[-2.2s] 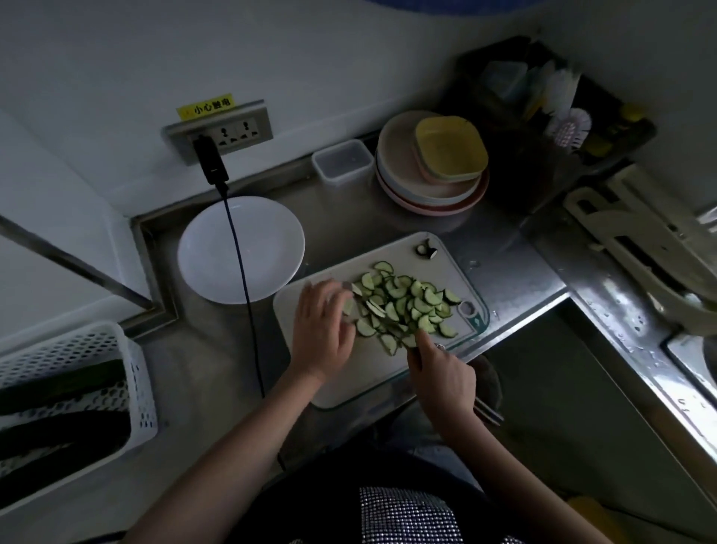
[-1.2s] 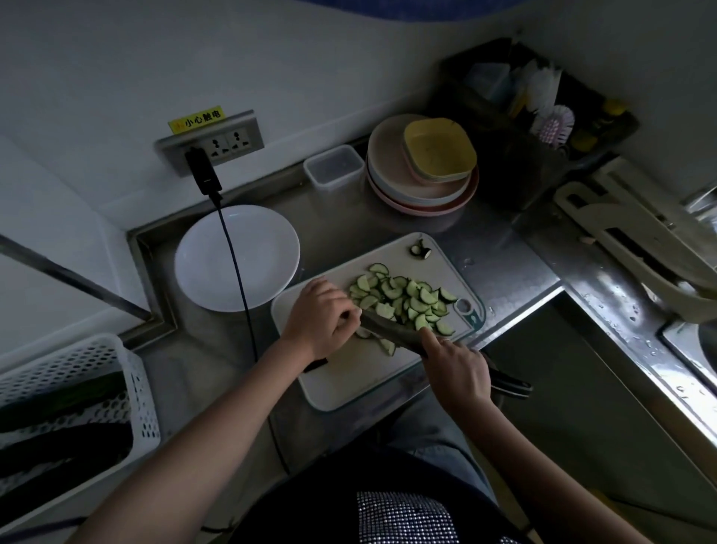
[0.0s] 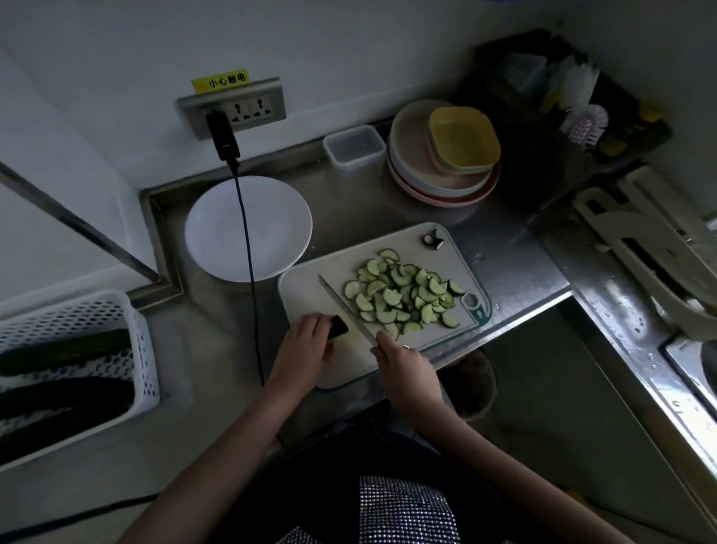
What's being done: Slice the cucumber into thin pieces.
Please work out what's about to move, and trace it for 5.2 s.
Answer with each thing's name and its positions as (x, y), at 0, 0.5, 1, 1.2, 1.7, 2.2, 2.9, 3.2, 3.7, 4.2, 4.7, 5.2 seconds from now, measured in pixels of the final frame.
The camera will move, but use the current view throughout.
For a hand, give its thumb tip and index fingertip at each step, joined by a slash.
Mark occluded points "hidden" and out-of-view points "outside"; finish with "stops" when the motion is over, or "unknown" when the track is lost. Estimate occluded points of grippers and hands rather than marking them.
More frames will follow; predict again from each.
kitchen knife with black handle: (361, 326) (353, 330) (350, 330) (350, 328) (351, 334) (355, 323) (349, 328) (347, 329) (372, 316) (346, 326) (344, 326) (345, 332)
left hand: (328, 352)/(327, 328) (332, 336)/(338, 326) (330, 335)/(333, 330) (333, 333)/(334, 328) (331, 332)/(335, 326) (332, 335)/(332, 331) (331, 334)/(331, 330) (329, 337)/(331, 332) (330, 336)/(329, 335) (329, 337)/(329, 330) (328, 338)/(327, 330) (323, 344)/(329, 329)
right hand: (373, 348)/(382, 351) (363, 349)/(373, 350) (359, 351)/(369, 352) (361, 351)/(370, 352) (368, 358)/(368, 357) (364, 346)/(372, 349) (358, 349)/(366, 354) (356, 352)/(364, 352) (378, 339)/(384, 343) (355, 347)/(366, 354) (354, 348)/(361, 350) (364, 358)/(360, 350)

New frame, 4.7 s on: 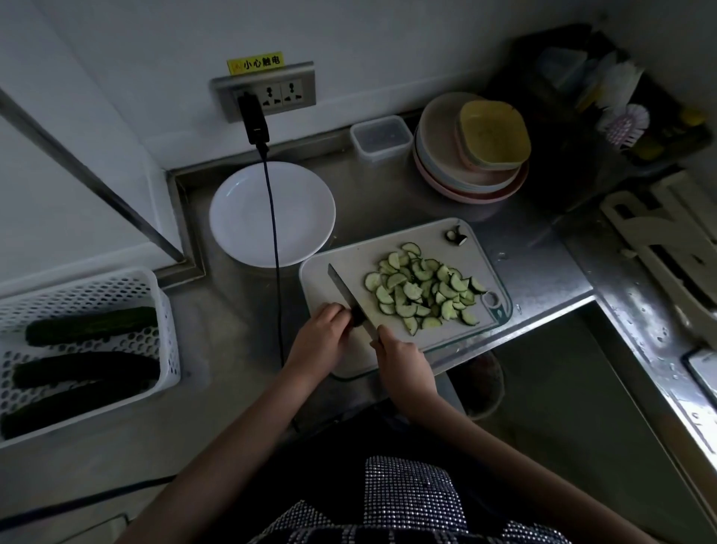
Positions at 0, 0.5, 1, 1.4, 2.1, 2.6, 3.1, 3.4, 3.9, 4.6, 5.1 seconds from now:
right hand: (374, 340)/(380, 342) (382, 350)/(378, 342) (376, 341)/(385, 348) (380, 342)/(387, 348) (372, 343)/(380, 346) (381, 352)/(379, 349) (379, 345)/(389, 352) (373, 343)/(382, 350) (374, 343)/(383, 348) (382, 353)/(379, 348) (373, 345)/(383, 350)

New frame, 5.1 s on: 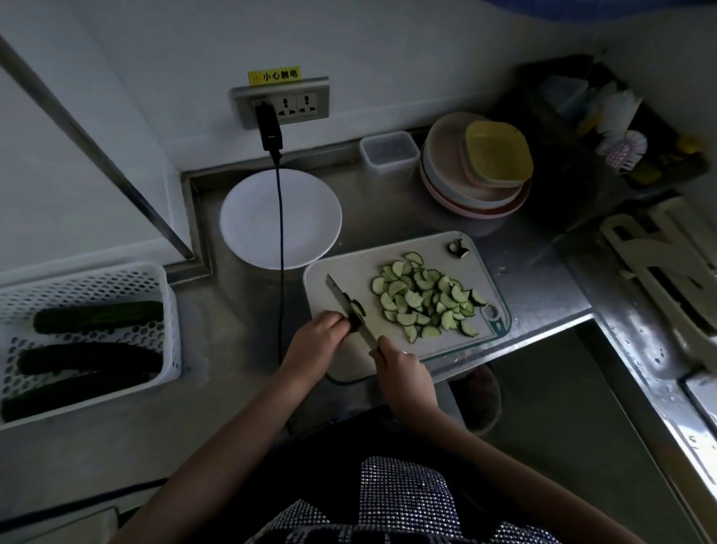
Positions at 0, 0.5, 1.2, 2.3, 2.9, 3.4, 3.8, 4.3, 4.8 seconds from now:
kitchen knife with black handle: (364, 330) (361, 330) (388, 327) (413, 333) (406, 336) (409, 335) (407, 326) (396, 324) (415, 319)
left hand: (345, 337)/(347, 334) (341, 339)/(344, 338) (349, 335)/(346, 333) (395, 330)/(387, 320) (409, 324)/(402, 305) (393, 324)/(384, 313) (330, 300)/(330, 295) (352, 315)/(341, 295) (382, 313)/(389, 279)
right hand: (373, 349)/(382, 355) (370, 352)/(377, 356) (391, 346)/(396, 354) (427, 344)/(423, 327) (418, 348)/(412, 327) (425, 346)/(420, 331) (411, 341)/(419, 344) (400, 346)/(411, 360) (416, 340)/(422, 351)

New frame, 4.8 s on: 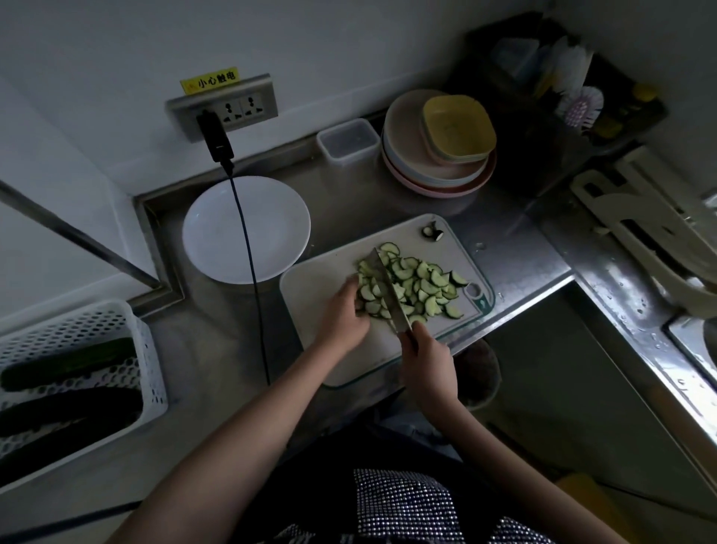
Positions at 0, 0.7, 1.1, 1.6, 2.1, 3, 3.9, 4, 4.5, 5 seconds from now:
kitchen knife with black handle: (398, 312) (350, 334) (347, 337) (347, 337) (346, 339) (342, 334) (355, 326) (352, 327) (347, 332) (348, 331)
left hand: (365, 311)/(367, 275) (329, 353)/(334, 331) (327, 353)/(334, 331) (327, 351)/(332, 336) (328, 352)/(332, 336) (320, 359)/(328, 340) (319, 354)/(328, 335) (318, 353)/(327, 334) (319, 359)/(328, 339) (320, 361)/(322, 345)
right hand: (401, 333)/(408, 344) (360, 354)/(370, 356) (357, 357)/(366, 358) (357, 357)/(367, 359) (372, 362)/(367, 362) (353, 354)/(363, 356) (363, 347)/(373, 359) (361, 349)/(373, 359) stops

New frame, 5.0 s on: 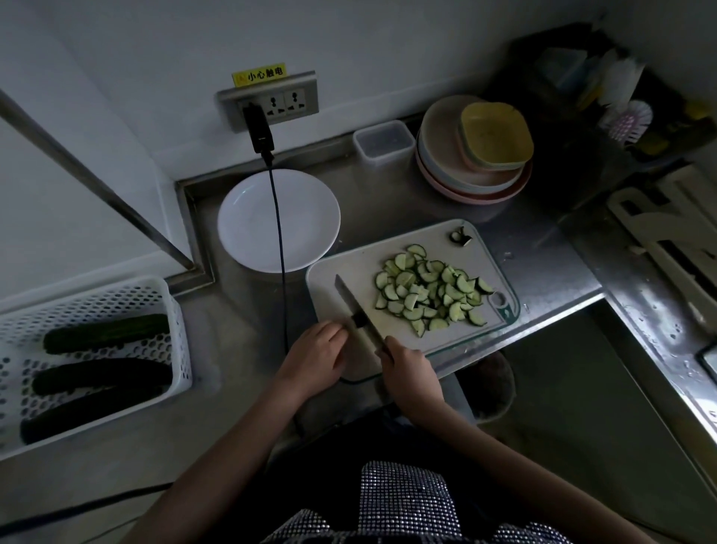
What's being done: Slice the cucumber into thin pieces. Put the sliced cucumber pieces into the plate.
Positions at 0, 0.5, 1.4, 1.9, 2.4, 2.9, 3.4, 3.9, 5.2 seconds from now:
kitchen knife with black handle: (370, 328) (387, 315) (418, 333) (412, 335) (401, 317) (469, 282) (539, 312) (509, 321) (414, 241)
dark green cucumber piece: (348, 328) (375, 301) hidden hidden hidden hidden hidden hidden hidden
round white plate: (279, 221) (279, 221) (279, 221) (279, 221) (279, 221) (286, 219) (322, 217) stops
bunch of cucumber slices: (430, 289) (430, 289) (430, 289) (430, 289) (430, 289) (430, 289) (430, 289) (441, 291) (390, 221)
left hand: (340, 355)/(342, 339) (358, 333)/(369, 307) (390, 346)/(386, 325) (361, 299)/(362, 281) (325, 321)/(329, 294) (338, 250)/(329, 227) (415, 286)/(405, 259) (442, 293)/(411, 260) (411, 219)/(398, 209)
right hand: (380, 348)/(387, 356) (393, 338)/(398, 351) (436, 373)/(441, 335) (427, 346)/(429, 326) (415, 332)/(417, 332) (479, 308)/(481, 316) (543, 316)/(542, 337) (513, 322)/(502, 335) (418, 248)/(409, 263)

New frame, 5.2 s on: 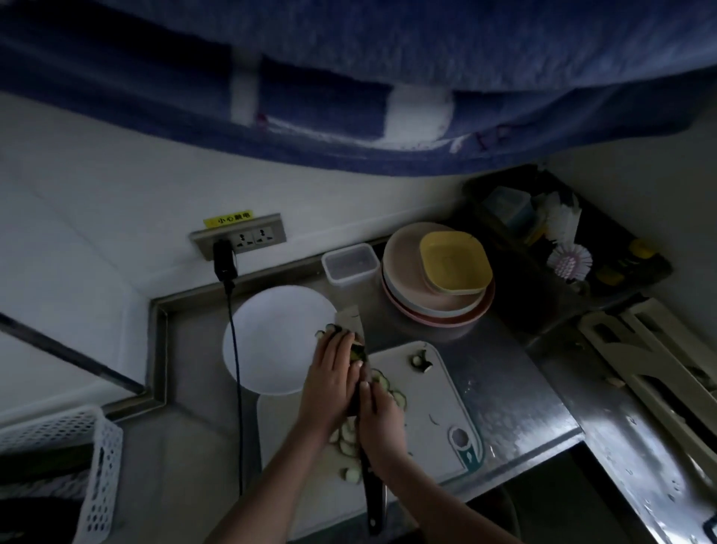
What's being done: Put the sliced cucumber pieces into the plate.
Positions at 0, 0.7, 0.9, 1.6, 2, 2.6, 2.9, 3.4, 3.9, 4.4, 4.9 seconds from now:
kitchen knife with black handle: (360, 376) (318, 367) (330, 364) (446, 467) (410, 448) (411, 426) (354, 370) (313, 364) (334, 361) (415, 392) (421, 414)
bunch of cucumber slices: (342, 350) (291, 349) (281, 343) stops
bunch of cucumber slices: hidden (380, 403) (380, 403) (382, 419) (387, 421) (400, 404) (344, 345) (291, 340) (283, 327) stops
left hand: (356, 353)/(351, 337) (283, 336)/(276, 321) (298, 359)/(295, 346) (383, 410)/(358, 357) (403, 410)/(388, 381) (413, 400)/(406, 374) (353, 344)/(345, 322) (290, 330)/(284, 308) (301, 363)/(279, 331) (338, 421)/(333, 388) (389, 471)/(352, 400)
right hand: (364, 384)/(353, 399) (327, 364)/(317, 384) (339, 357)/(330, 378) (452, 478)/(443, 493) (410, 459)/(397, 471) (410, 436)/(398, 455) (356, 376)/(344, 394) (322, 365)/(311, 380) (341, 360)/(335, 380) (423, 396)/(421, 413) (426, 414)/(426, 430)

